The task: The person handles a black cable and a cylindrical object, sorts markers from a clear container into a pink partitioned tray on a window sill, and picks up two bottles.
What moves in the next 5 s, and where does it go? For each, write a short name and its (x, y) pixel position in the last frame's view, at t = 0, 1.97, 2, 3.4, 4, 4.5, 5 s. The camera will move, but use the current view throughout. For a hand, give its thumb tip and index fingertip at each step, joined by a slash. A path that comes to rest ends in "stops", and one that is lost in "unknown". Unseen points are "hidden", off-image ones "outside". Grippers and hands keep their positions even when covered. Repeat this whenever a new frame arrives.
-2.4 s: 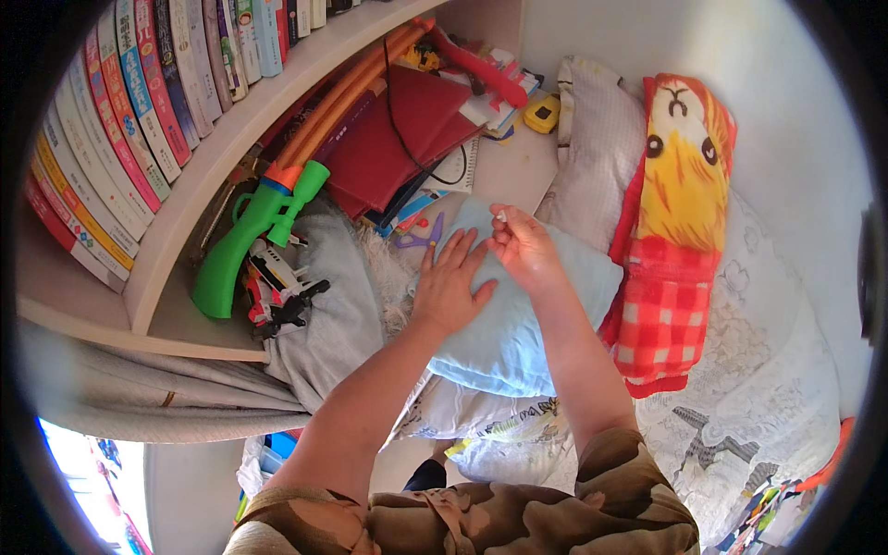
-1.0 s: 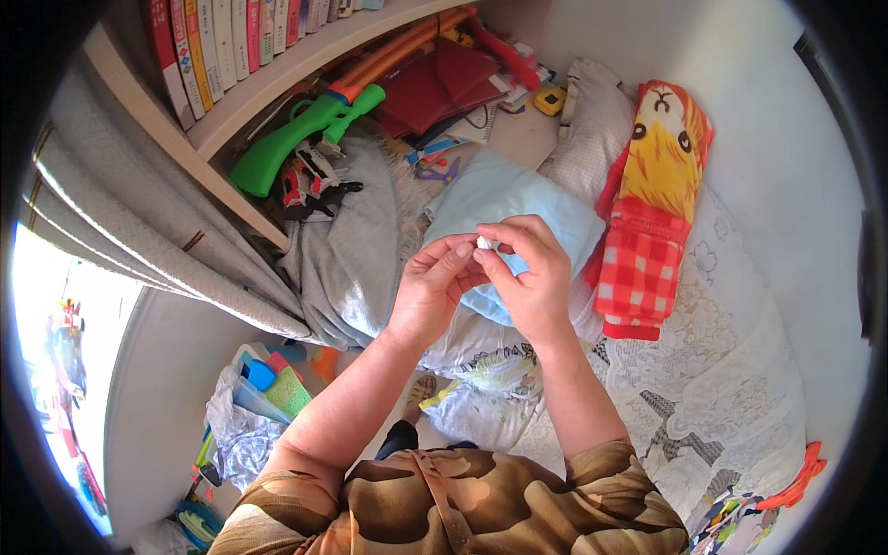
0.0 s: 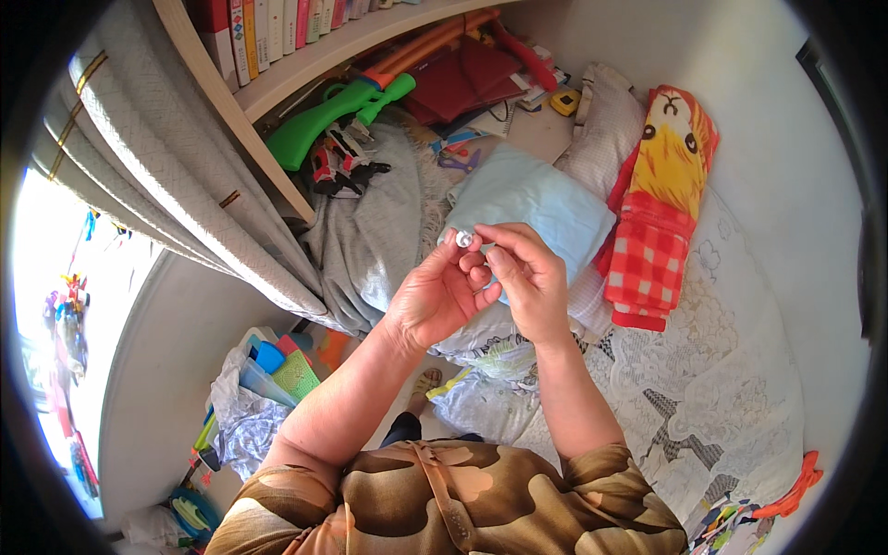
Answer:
small white bead ornament: (463, 239) (476, 155) (477, 159) (426, 455) (246, 445) hidden hidden
small red bead ornament: hidden (465, 157) (465, 157) (402, 494) (217, 483) (169, 467) (164, 479)
left hand: (448, 232)/(468, 246) (449, 261)/(440, 231) (448, 259)/(438, 229) (401, 456)/(398, 421) (245, 455)/(231, 432) (199, 441)/(181, 426) (195, 454)/(184, 441)
right hand: (492, 251)/(483, 231) (466, 160)/(470, 157) (467, 162)/(470, 158) (433, 460)/(419, 441) (250, 451)/(236, 435) (197, 443)/(187, 431) (179, 452)/(180, 450)

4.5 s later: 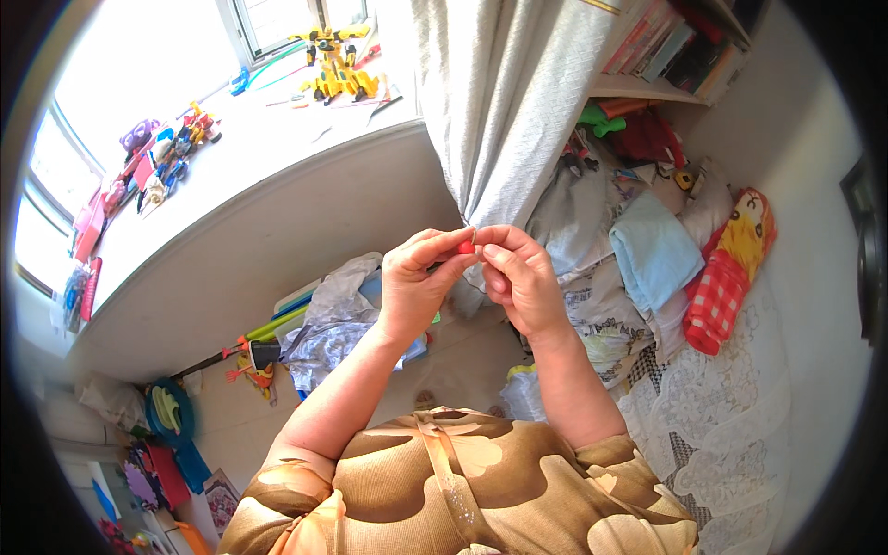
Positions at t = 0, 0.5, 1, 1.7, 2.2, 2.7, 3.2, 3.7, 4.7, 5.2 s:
small red bead ornament: (466, 248) (438, 261) (443, 261) (389, 263) (385, 185) (389, 83) (387, 78) (387, 78) hidden hidden
left hand: (465, 258)/(470, 232) (452, 269)/(452, 250) (451, 273)/(451, 241) (409, 263)/(406, 243) (353, 271)/(351, 260) (358, 253)/(356, 247) (420, 252)/(422, 244) (616, 527)/(655, 518) (791, 372)/(790, 391) (675, 170)/(665, 175)
right hand: (490, 250)/(479, 238) (453, 252)/(453, 252) (473, 244)/(468, 247) (415, 243)/(401, 255) (407, 166)/(387, 174) (401, 89)/(395, 98) (439, 240)/(429, 241) (531, 323)/(523, 319) (615, 355)/(609, 351) (622, 352)/(615, 349)

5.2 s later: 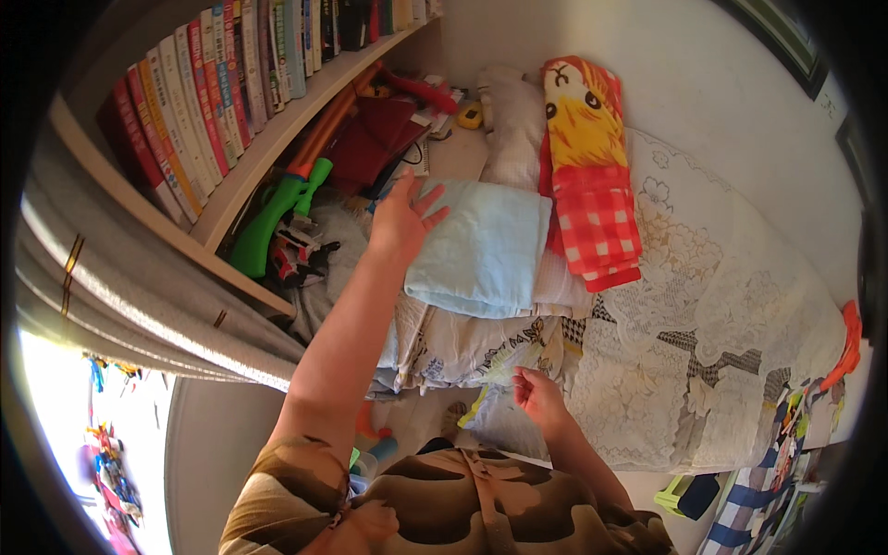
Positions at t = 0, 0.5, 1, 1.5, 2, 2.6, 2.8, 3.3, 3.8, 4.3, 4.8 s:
black cylindrical rod with power cable: (412, 153) (386, 129) (395, 128) (396, 134) (466, 102) (508, 100) (498, 99) (457, 96) (476, 118) (531, 155) (521, 193)
green and orange toy shotgun: (296, 176) (296, 176) (296, 176) (296, 176) (296, 176) (316, 185) (315, 189) (314, 187) (325, 187) (331, 186) (325, 156)
red and white curved plastic toy: (422, 90) (422, 90) (422, 90) (422, 90) (422, 90) (449, 123) (449, 126) (462, 124) (479, 124) (528, 162) (519, 166)
left hand: (407, 170)/(412, 174) (418, 139)/(428, 143) (442, 150)/(448, 144) (437, 164)/(444, 158) (387, 178)/(393, 153) (392, 162)/(374, 126) (381, 164)/(375, 136) (372, 163)/(362, 132) (382, 183)/(390, 144) (383, 184)/(392, 146) (345, 141)/(335, 114)
right hand: (527, 370)/(519, 370) (547, 388)/(540, 387) (531, 262)/(522, 257) (458, 146)/(449, 144) (530, 108)/(531, 95) (647, 122)/(648, 108) (686, 127)/(687, 113) (775, 152)/(780, 143) (823, 183)/(824, 179) unknown

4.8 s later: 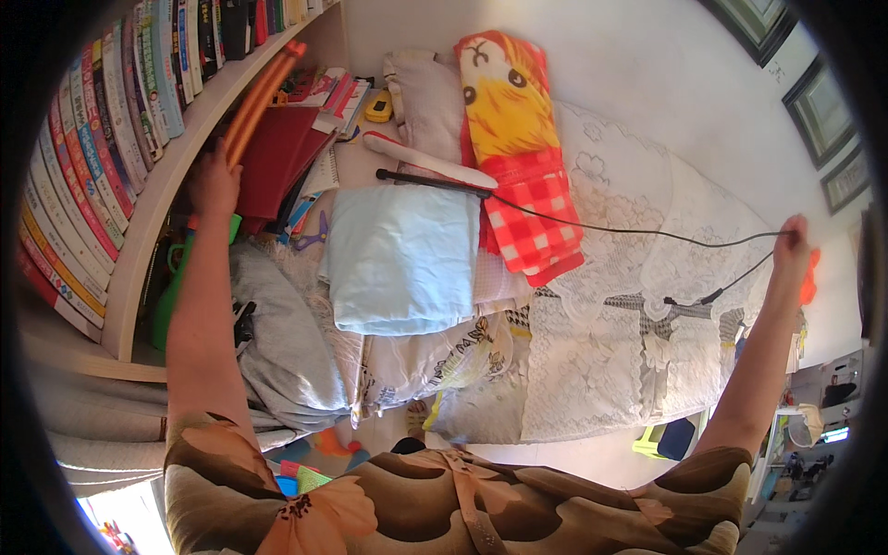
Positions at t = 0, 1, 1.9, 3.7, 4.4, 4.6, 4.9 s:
black cylindrical rod with power cable: (433, 182) (446, 183) (431, 183) (455, 228) (479, 287) (475, 357) (407, 444)
green and orange toy shotgun: (215, 194) (210, 234) stops
red and white curved plastic toy: (430, 161) (387, 160) (259, 115) (188, 185) (188, 185) hidden hidden
left hand: (235, 168)/(220, 138) (431, 178)/(456, 156) (309, 140)/(323, 119) (469, 241)/(480, 250) (539, 386)/(537, 383) (531, 397)/(538, 404) (439, 415)/(463, 386)
right hand: (800, 222)/(800, 215) (786, 255)/(800, 254) (743, 239)/(742, 228) (821, 381)/(827, 366) (722, 324)/(713, 324) (687, 344)/(664, 329) (618, 498)/(584, 482)

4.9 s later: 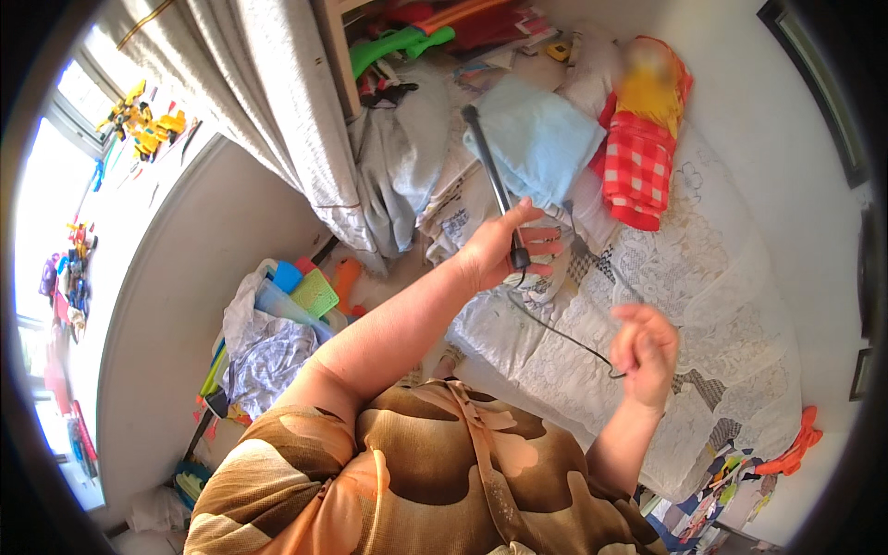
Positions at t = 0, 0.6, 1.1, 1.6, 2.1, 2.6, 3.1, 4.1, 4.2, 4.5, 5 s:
black cylindrical rod with power cable: (495, 187) (494, 355) (473, 336) (563, 452) (389, 501) (295, 512) (267, 517) (268, 520) (265, 517) (227, 508) (188, 498)
left hand: (526, 198)/(543, 214) (504, 364)/(515, 397) (501, 327)/(527, 328) (540, 478)/(540, 474) (421, 513)/(433, 498) (343, 524)/(352, 517) (326, 526)/(334, 516) (318, 521)/(323, 498) (312, 518)/(316, 495) (270, 505)/(271, 489) (220, 505)/(216, 489)
right hand: (647, 333)/(617, 312) (533, 392)/(518, 407) (509, 500)/(507, 503) (588, 462)/(547, 460) (462, 502)/(442, 501) (338, 527)/(333, 523) (306, 540)/(306, 538) (300, 495)/(297, 494) (294, 486)/(291, 486) (247, 461)/(242, 463) (225, 501)/(214, 477)

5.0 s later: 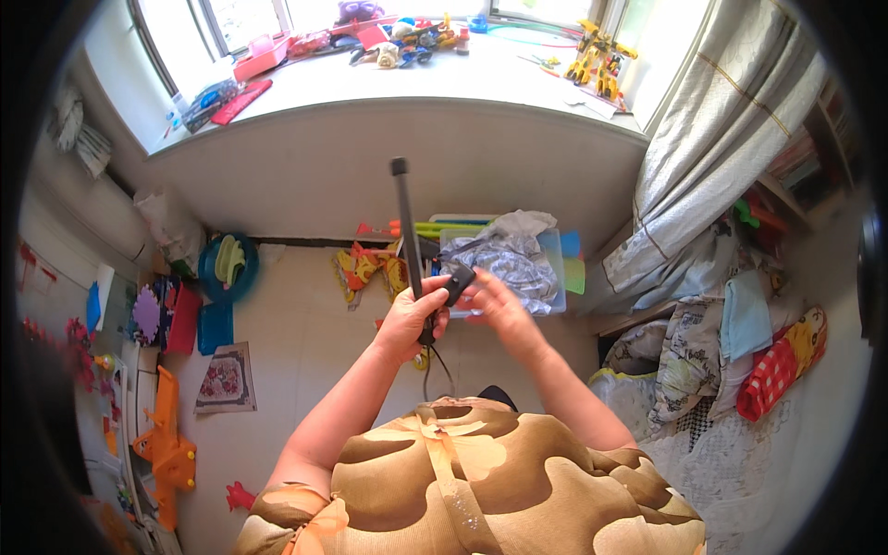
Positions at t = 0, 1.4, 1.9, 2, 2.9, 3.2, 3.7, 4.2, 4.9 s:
black cylindrical rod with power cable: (411, 247) (439, 27) (463, 57) stops
crumpled beige cloth: (386, 54) (386, 54) (386, 54) (386, 54) (388, 54) (377, 43) (498, 248) (374, 331) (243, 330)
left hand: (442, 291)/(451, 279) (427, 212)/(433, 213) (418, 181)/(422, 183) (412, 164)/(415, 165) (408, 68)/(397, 63) (388, 55)/(377, 56) (486, 253)/(497, 255) (389, 342)/(397, 320) (258, 332)/(261, 329)
right hand: (477, 295)/(470, 271) outside/(466, 4) (515, 58)/(518, 57) (517, 65)/(518, 60) (473, 99)/(473, 90) (472, 99)/(471, 90) (476, 94)/(475, 88) (412, 186)/(412, 174) (303, 222)/(303, 221)

